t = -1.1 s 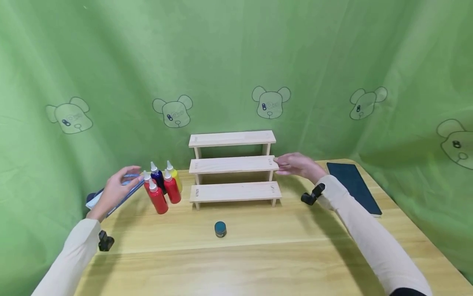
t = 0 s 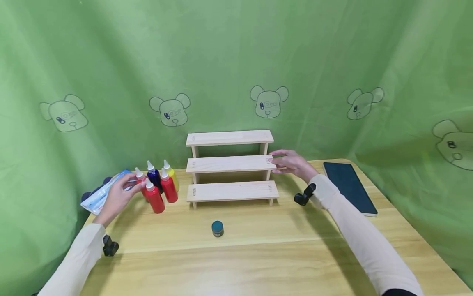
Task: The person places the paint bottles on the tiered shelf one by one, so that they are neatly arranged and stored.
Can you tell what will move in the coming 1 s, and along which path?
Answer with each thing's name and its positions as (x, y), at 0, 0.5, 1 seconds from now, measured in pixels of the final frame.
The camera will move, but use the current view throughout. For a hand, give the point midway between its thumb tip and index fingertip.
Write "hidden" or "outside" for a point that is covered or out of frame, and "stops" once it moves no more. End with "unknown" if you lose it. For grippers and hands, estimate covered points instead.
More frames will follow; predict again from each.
red paint bottle: (142, 183) (130, 162) (162, 135)
left hand: (155, 179) (138, 153) (172, 122)

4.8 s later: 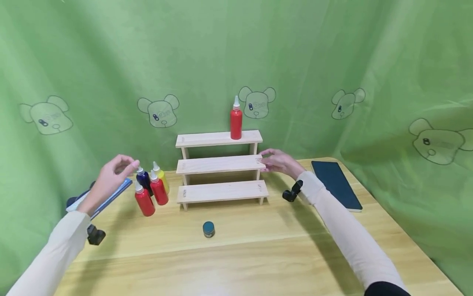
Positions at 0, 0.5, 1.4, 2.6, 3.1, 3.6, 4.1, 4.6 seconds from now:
red paint bottle: (145, 202) (144, 201) (142, 195) (176, 132) (196, 126) (214, 123) (220, 123) (221, 122)
left hand: (152, 164) (159, 193) (151, 187) (185, 125) (204, 118) (224, 117) (230, 116) (229, 116)

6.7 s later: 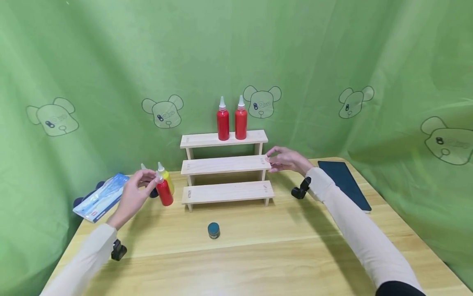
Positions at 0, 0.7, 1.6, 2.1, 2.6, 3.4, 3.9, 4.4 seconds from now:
red paint bottle: (164, 192) (165, 192) (166, 193) (165, 189) (164, 164) (188, 134) (201, 124) (206, 126)
left hand: (171, 176) (175, 182) (178, 185) (177, 181) (176, 153) (200, 124) (212, 115) (219, 116)

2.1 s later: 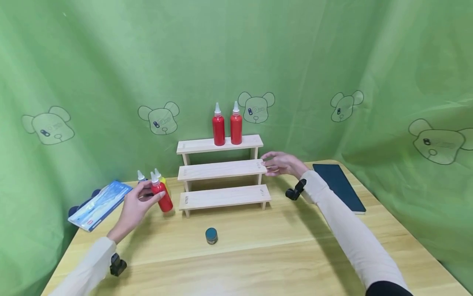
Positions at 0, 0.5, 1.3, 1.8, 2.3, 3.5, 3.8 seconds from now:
red paint bottle: (162, 196) (161, 170) (184, 139) (197, 130) (202, 132) stops
left hand: (174, 187) (172, 159) (196, 130) (208, 121) (215, 122) (211, 123) (204, 126)

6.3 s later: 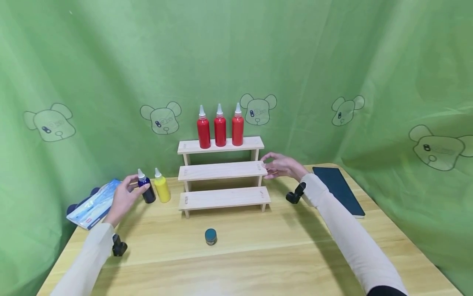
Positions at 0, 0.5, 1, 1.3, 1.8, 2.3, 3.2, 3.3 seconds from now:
dark blue paint bottle: (146, 189) (146, 189) (143, 187) (136, 176) (137, 156) (146, 140) (178, 133) (181, 133)
left hand: (158, 180) (158, 180) (152, 178) (146, 169) (143, 146) (154, 130) (187, 120) (190, 120)

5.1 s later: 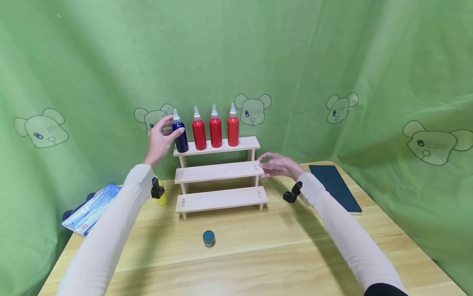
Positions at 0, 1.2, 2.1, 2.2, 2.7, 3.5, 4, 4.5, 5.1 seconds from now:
yellow paint bottle: (160, 196) (160, 196) (160, 196) (160, 196) (159, 192) (158, 177) (172, 156) (209, 150) (235, 156)
left hand: (192, 123) (183, 130) (165, 159) (163, 165) (168, 186) (165, 169) (181, 147) (220, 142) (246, 149)

